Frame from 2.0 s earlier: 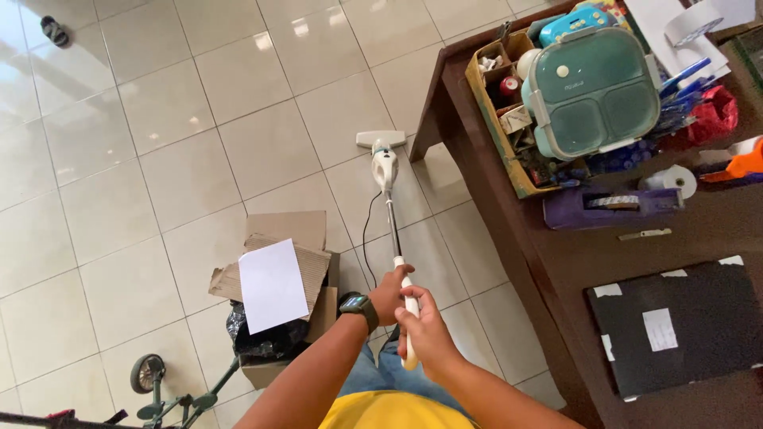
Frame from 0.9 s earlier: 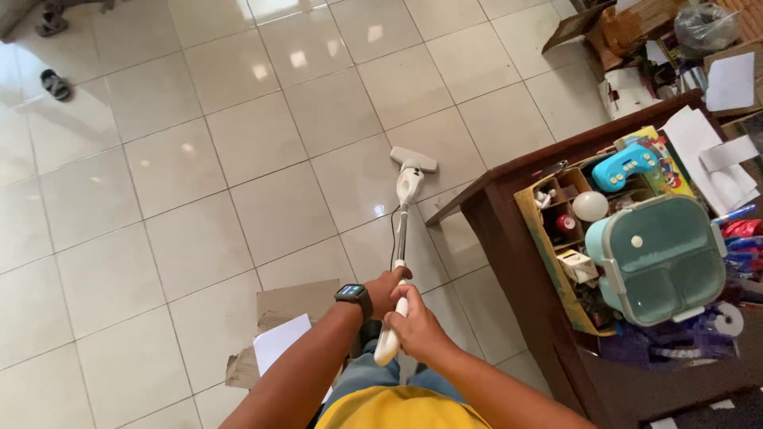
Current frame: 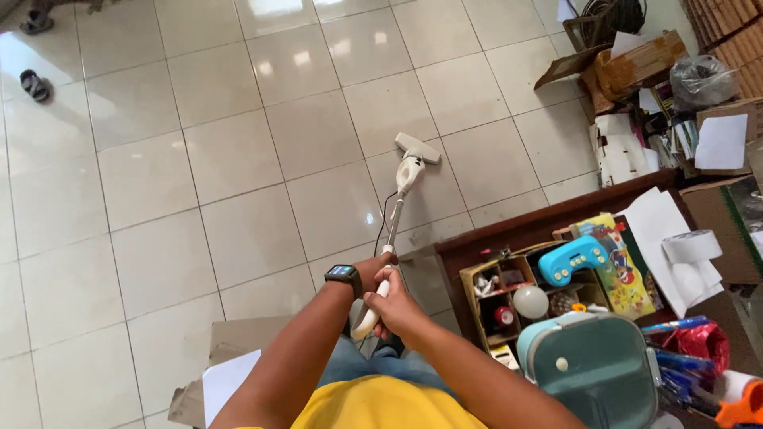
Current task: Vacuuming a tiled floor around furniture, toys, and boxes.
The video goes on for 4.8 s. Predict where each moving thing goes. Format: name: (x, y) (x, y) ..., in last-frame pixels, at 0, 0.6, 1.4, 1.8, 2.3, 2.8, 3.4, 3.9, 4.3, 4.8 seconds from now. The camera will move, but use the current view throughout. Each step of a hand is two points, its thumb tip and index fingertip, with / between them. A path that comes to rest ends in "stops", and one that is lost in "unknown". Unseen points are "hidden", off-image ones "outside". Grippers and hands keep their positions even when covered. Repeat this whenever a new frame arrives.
white corded stick vacuum cleaner: (408, 176) (398, 106) (394, 46) (405, 21) (391, 22) (375, 26) (311, 98) (275, 122) (316, 118) (405, 99)
left hand: (385, 295)/(397, 262) (364, 222)/(381, 198) (336, 141)/(355, 132) (319, 104)/(347, 94) (295, 93)/(332, 91) (269, 97)/(298, 106) (205, 165)/(253, 162) (158, 172)/(208, 175) (214, 161)/(257, 165) (298, 125)/(334, 133)
right hand: (367, 294)/(375, 280) (335, 200)/(351, 192) (321, 92)/(332, 101) (315, 56)/(334, 67) (291, 44)/(309, 57) (268, 44)/(285, 59) (193, 124)/(214, 138) (151, 148)/(173, 161) (210, 140)/(229, 153) (306, 106)/(314, 116)

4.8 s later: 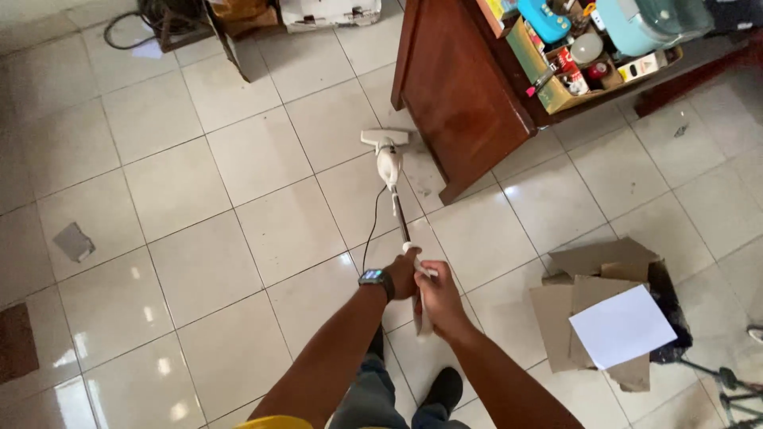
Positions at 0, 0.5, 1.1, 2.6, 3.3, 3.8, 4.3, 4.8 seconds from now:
white corded stick vacuum cleaner: (389, 169) (385, 139) (401, 204) (428, 240) (423, 220) (420, 316) (424, 404) (469, 398)
left hand: (423, 286)/(417, 248) (410, 240)/(413, 212) (440, 322)/(441, 282) (418, 369)/(429, 330) (412, 378)/(421, 339) outside outside outside
right hand: (419, 273)/(422, 264) (413, 229)/(415, 224) (444, 314)/(444, 306) (425, 365)/(427, 353) (412, 370)/(415, 359) outside outside outside

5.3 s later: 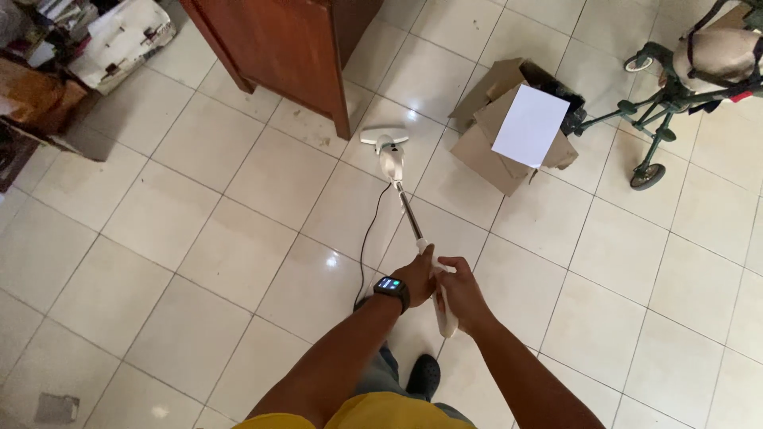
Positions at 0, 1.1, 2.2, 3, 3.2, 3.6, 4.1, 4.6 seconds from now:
white corded stick vacuum cleaner: (391, 166) (398, 71) (406, 10) (374, 34) (377, 15) outside outside outside
left hand: (436, 282)/(428, 243) (427, 181)/(412, 150) (442, 116)/(424, 104) (379, 137)/(372, 136) (371, 109)/(373, 118) (390, 57)/(394, 72) outside/(433, 12) outside
right hand: (439, 272)/(437, 261) (428, 160)/(432, 167) (449, 106)/(448, 114) (369, 141)/(373, 153) (363, 109)/(373, 123) (388, 62)/(395, 73) outside/(430, 6) outside

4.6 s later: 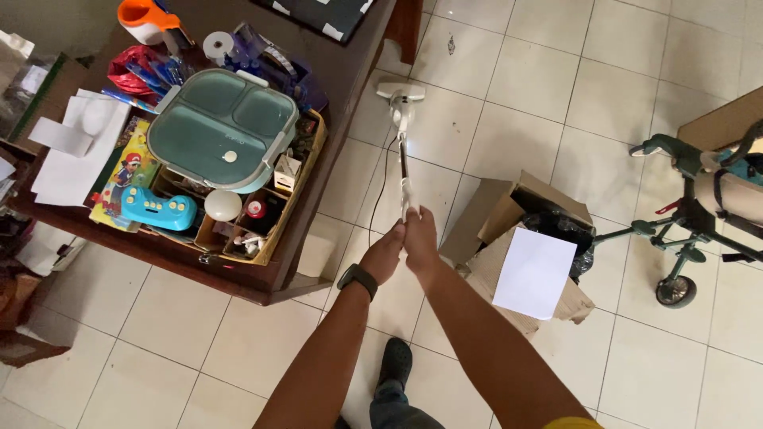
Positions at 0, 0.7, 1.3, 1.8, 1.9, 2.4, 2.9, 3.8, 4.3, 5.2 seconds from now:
white corded stick vacuum cleaner: (402, 116) (387, 146) (354, 240) (345, 299) (347, 315) (362, 398) (378, 411) (400, 262) (416, 235) (490, 312)
left hand: (399, 227)/(403, 220) (413, 257)/(413, 243) (367, 356)/(363, 320) outside/(368, 392) outside/(372, 412) outside outside (478, 386)/(459, 352) (492, 347)/(468, 320) (615, 427)/(569, 390)
right hand: (414, 207)/(414, 207) (411, 243)/(413, 239) (362, 364)/(361, 352) outside outside outside outside (471, 412)/(469, 394) (496, 383)/(489, 363) outside

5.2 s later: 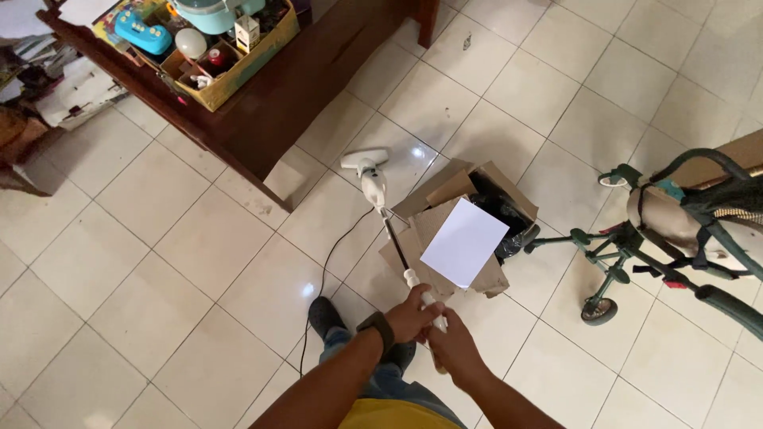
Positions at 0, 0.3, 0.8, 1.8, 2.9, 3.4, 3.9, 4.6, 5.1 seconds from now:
white corded stick vacuum cleaner: (374, 191) (365, 152) (344, 86) (344, 121) (311, 186) (299, 225) (260, 310) (211, 421) (193, 398)
left hand: (441, 305)/(426, 287) (418, 249)/(401, 235) (376, 177)/(368, 172) (393, 232)/(397, 214) (375, 277)/(376, 254) (364, 333)/(373, 317) outside/(335, 420) outside outside
right hand: (427, 325)/(430, 314) (408, 266)/(416, 259) (368, 182)/(375, 185) (390, 235)/(396, 228) (375, 291)/(375, 283) (362, 357)/(364, 340) outside outside outside

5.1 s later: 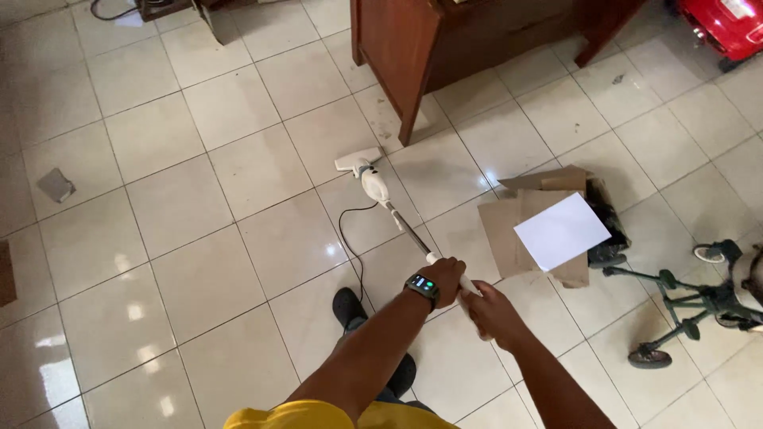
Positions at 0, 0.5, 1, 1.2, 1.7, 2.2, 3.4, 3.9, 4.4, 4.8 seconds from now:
white corded stick vacuum cleaner: (376, 188) (352, 130) (328, 72) (320, 51) outside outside outside outside outside outside
left hand: (458, 290)/(459, 273) (440, 218)/(444, 203) (396, 151)/(393, 138) (384, 115)/(377, 119) (386, 56)/(370, 66) (321, 43)/(327, 48) outside outside outside outside
right hand: (464, 291)/(460, 292) (451, 210)/(448, 214) (408, 144)/(406, 152) (392, 120)/(392, 131) (380, 69)/(372, 83) (319, 43)/(314, 55) outside outside outside outside

